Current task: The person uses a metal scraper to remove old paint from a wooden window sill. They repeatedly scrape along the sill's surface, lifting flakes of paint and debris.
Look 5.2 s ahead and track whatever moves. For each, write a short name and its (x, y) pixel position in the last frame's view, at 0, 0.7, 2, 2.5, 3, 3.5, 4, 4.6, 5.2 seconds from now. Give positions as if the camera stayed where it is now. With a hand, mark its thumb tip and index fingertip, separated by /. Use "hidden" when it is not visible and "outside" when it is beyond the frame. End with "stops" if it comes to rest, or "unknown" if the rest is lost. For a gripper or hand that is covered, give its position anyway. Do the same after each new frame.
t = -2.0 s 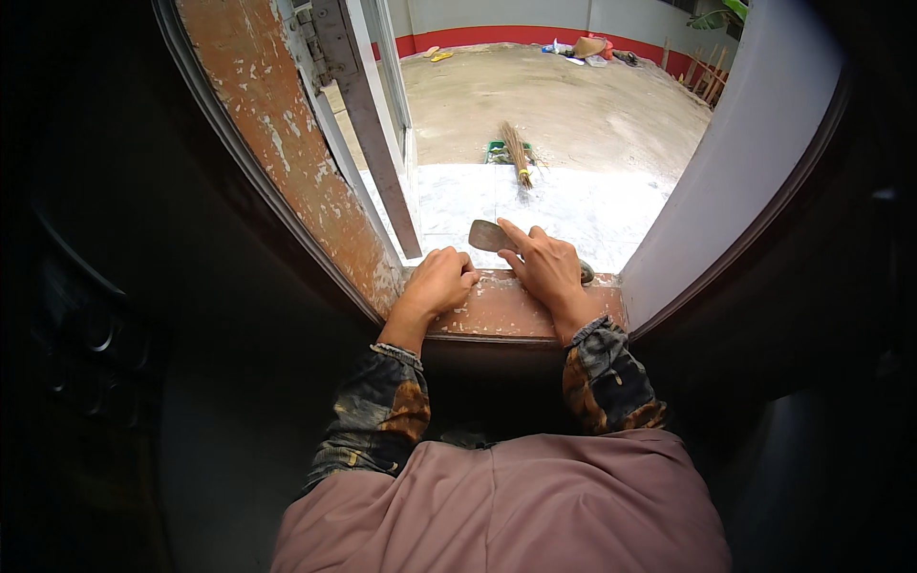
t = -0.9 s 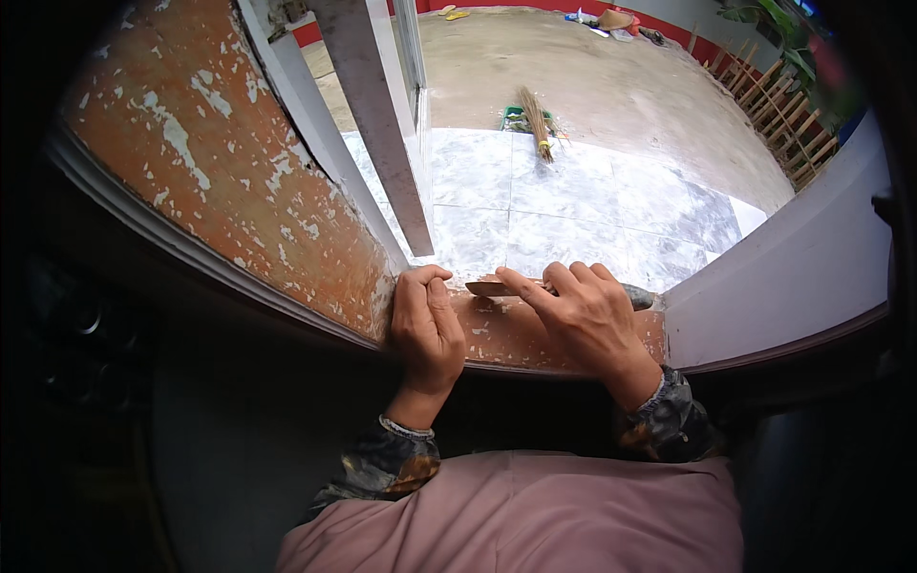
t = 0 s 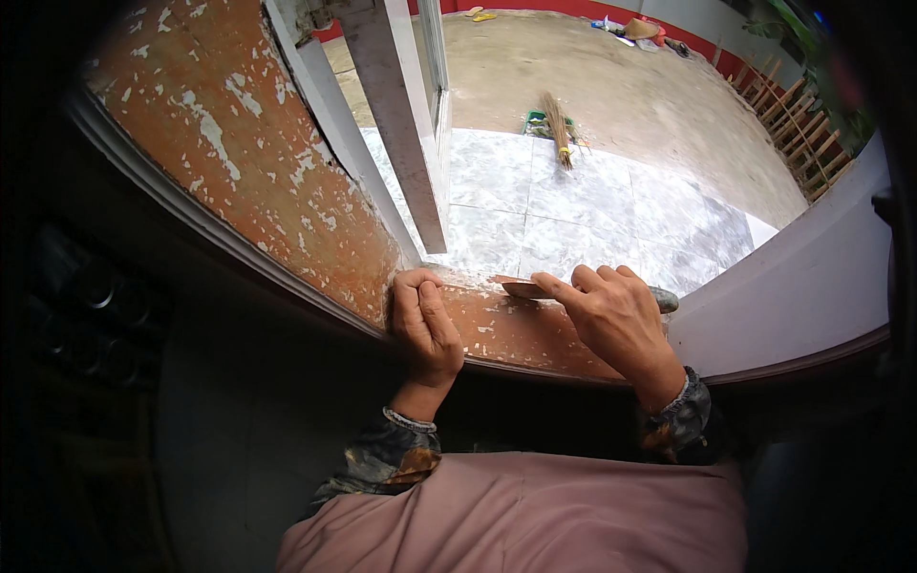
metal paint scraper: (532, 292) (500, 289) (562, 266) (562, 266) (560, 262) (557, 262) (558, 261) (552, 268) (517, 286)
left hand: (423, 283)/(434, 283) (421, 278)/(432, 281) (421, 287)/(434, 283) (431, 287)/(446, 281) (490, 279)/(496, 273) (479, 286)/(476, 278) (508, 304)/(510, 288) (480, 278)/(478, 269) (447, 295)/(451, 289)
right hand: (568, 299)/(543, 275) (542, 298)/(530, 285) (592, 291)/(579, 248) (598, 294)/(581, 248) (593, 289)/(578, 245) (577, 286)/(573, 245) (585, 284)/(574, 242) (576, 287)/(568, 248) (553, 294)/(542, 275)

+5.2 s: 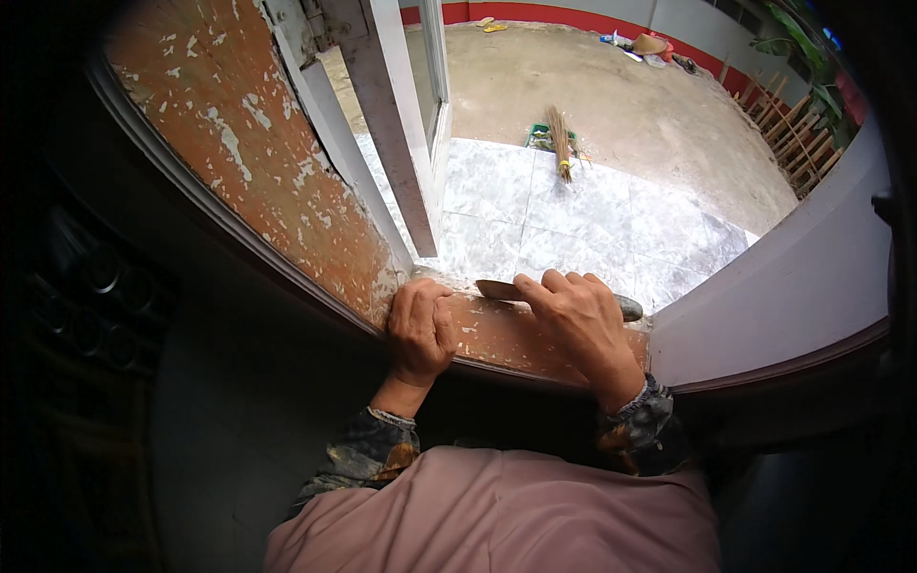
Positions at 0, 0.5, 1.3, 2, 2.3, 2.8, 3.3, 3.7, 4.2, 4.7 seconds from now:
metal paint scraper: (504, 291) (524, 296) (502, 282) (554, 273) (549, 271) (543, 274) (546, 278) (538, 291) (529, 291) (523, 289)
left hand: (437, 297)/(442, 292) (436, 310)/(429, 283) (441, 292)/(445, 279) (499, 296)/(501, 288) (499, 293)/(497, 287) (466, 268)/(460, 263) (454, 281)/(456, 271) (460, 289)/(463, 283) (466, 296)/(466, 297) (468, 295)/(466, 297)
right hand: (539, 300)/(529, 282) (563, 300)/(553, 287) (540, 289)/(531, 271) (576, 290)/(577, 265) (574, 288)/(570, 264) (574, 293)/(567, 266) (569, 295)/(563, 258) (569, 314)/(553, 277) (558, 307)/(544, 277) (551, 304)/(535, 275)

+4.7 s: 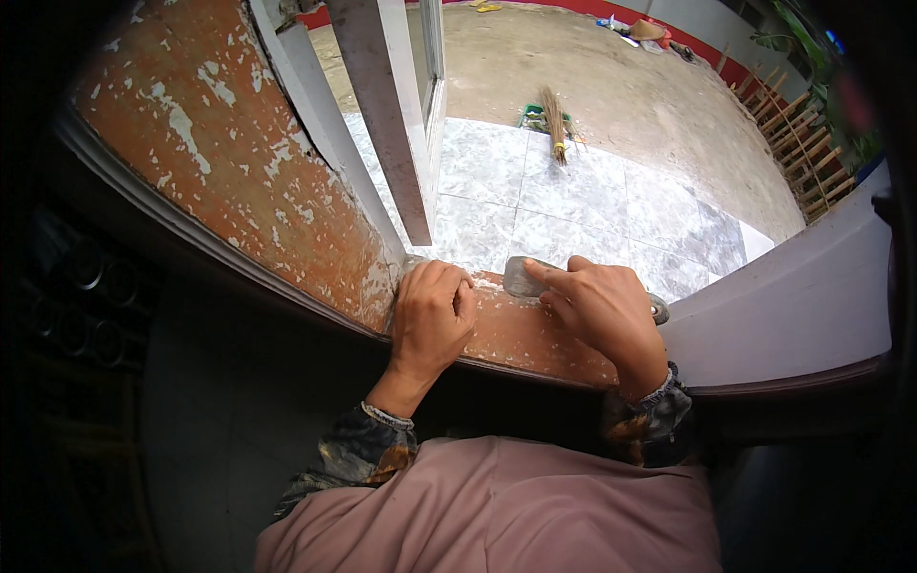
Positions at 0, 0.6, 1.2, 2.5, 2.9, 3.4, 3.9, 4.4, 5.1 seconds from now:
metal paint scraper: (523, 279) (531, 283) (524, 281) (483, 271) (474, 268) (476, 271) (503, 276) (483, 271) (473, 268)
left hand: (464, 286)/(463, 287) (460, 282)/(463, 285) (461, 282)/(461, 283) (432, 281)/(436, 267) (421, 283)/(426, 265) stops
right hand: (553, 296)/(536, 265) (555, 295)/(538, 268) (552, 295)/(537, 270) (513, 283)/(500, 263) (497, 286)/(485, 262) (497, 281)/(490, 263) (527, 282)/(521, 264) (509, 278)/(503, 268) (501, 277)/(494, 267)

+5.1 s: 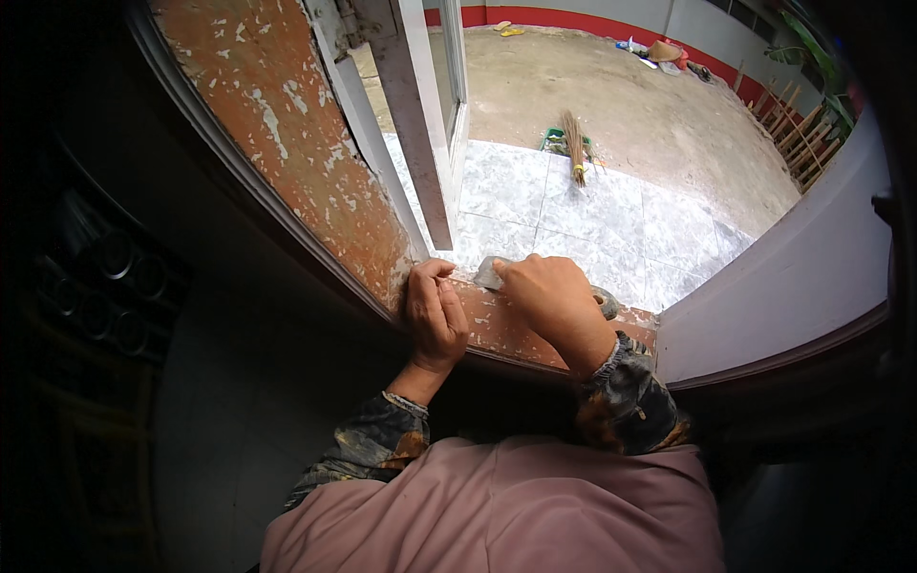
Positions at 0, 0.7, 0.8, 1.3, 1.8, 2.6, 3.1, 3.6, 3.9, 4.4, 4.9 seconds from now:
metal paint scraper: (490, 274) (481, 271) (493, 273) (481, 273) (488, 275) (479, 273) (456, 267) (457, 268) (525, 276) (509, 276) (501, 272)
left hand: (442, 280)/(448, 265) (454, 287)/(451, 269) (464, 303)/(460, 291) (470, 325)/(468, 318) stops
right hand: (516, 281)/(509, 274) (501, 283)/(495, 269) (511, 281)/(507, 272) (508, 280)/(506, 276) (507, 280)/(505, 276) (495, 281)/(496, 278) (482, 280)/(484, 282) (483, 285)/(474, 263) (552, 298)/(535, 273) (539, 283)/(537, 286) (525, 280)/(517, 274)

